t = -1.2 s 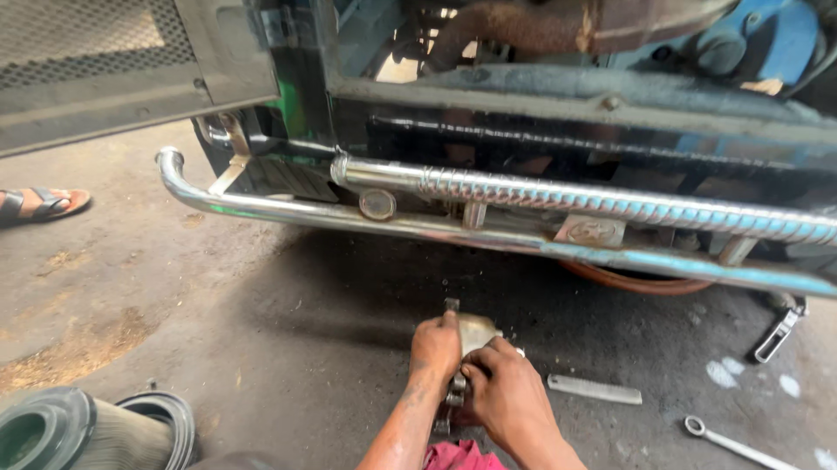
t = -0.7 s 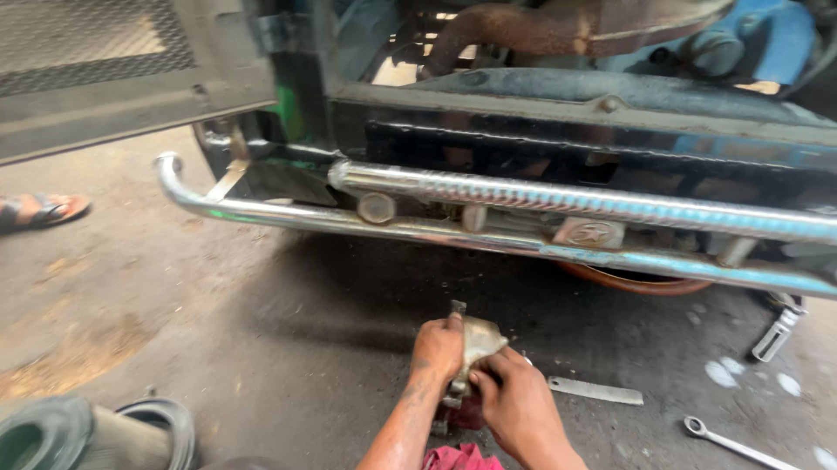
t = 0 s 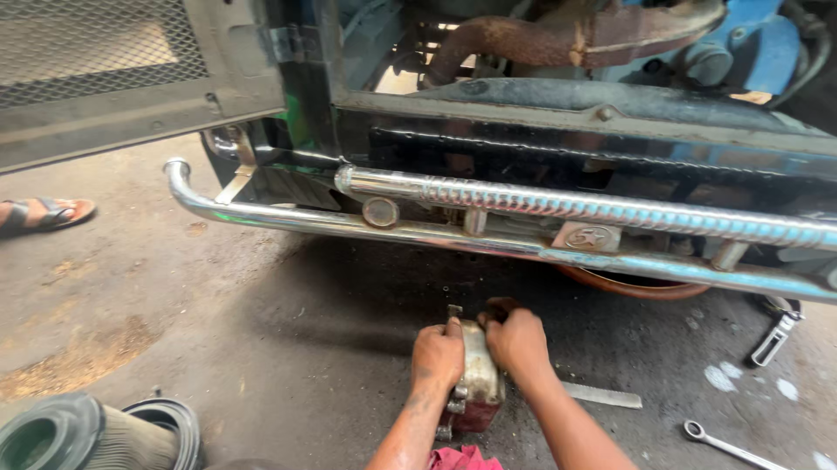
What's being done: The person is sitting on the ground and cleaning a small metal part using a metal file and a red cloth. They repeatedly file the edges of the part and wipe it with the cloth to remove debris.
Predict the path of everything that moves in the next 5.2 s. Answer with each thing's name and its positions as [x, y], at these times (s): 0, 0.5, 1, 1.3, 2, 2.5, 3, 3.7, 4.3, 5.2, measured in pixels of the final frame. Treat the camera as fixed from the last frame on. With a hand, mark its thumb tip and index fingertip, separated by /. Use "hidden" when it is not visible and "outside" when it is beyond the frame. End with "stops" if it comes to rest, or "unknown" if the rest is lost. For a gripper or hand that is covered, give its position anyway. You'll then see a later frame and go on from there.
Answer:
cast metal housing: [473, 372] [471, 372] [454, 391] [468, 364] [466, 379] [468, 378] [472, 365] [500, 365] stops
red cloth: [462, 461] [462, 461] [484, 385] [488, 408] [495, 404] [467, 459] [480, 423] [575, 418] [556, 340] [545, 382]
small dark metal file: hidden [508, 433] hidden hidden hidden [506, 427] [491, 409] hidden hidden hidden
left hand: [453, 315]/[455, 335] [455, 312]/[458, 331] [462, 320]/[463, 338] [459, 319]/[458, 340] [455, 321]/[447, 341] [451, 327]/[446, 348] [455, 322]/[448, 340] [530, 360]/[615, 379] [571, 356]/[540, 301] [506, 333]/[566, 345]
right hand: [483, 311]/[489, 301] [495, 443]/[501, 434] [467, 322]/[489, 321] [473, 458]/[456, 416] [459, 299]/[477, 304] [468, 445]/[474, 416] [471, 442]/[490, 406] [606, 377]/[601, 386] [543, 396]/[562, 347] [514, 412]/[539, 336]

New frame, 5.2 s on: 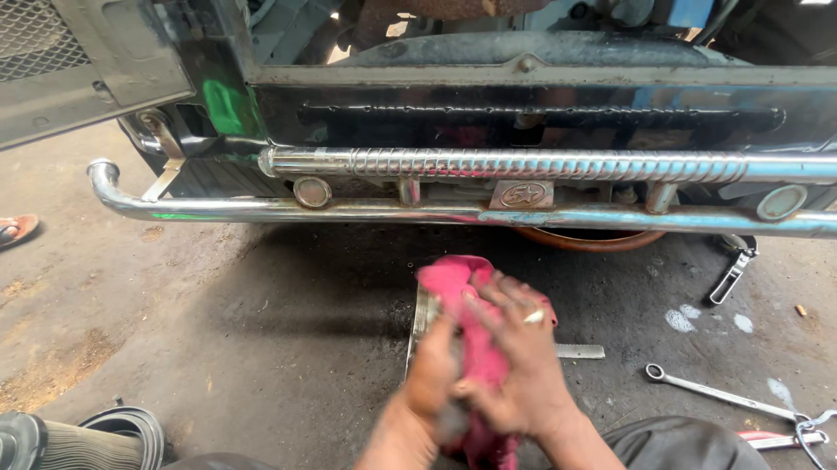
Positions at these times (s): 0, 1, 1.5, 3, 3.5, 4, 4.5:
red cloth: [476, 339] [543, 326] [522, 319] [444, 319] [454, 339] [467, 329] [488, 381]
left hand: [444, 298]/[507, 303] [379, 305]/[484, 268] [417, 313]/[482, 282] [416, 294]/[416, 265] [424, 277]/[413, 267] [463, 294]/[435, 256] [471, 320]/[487, 320]
right hand: [451, 372]/[470, 296] [548, 262]/[528, 261] [469, 304]/[480, 268] [509, 374]/[462, 348] [610, 388]/[459, 340] [469, 412]/[473, 367] [494, 406]/[507, 316]

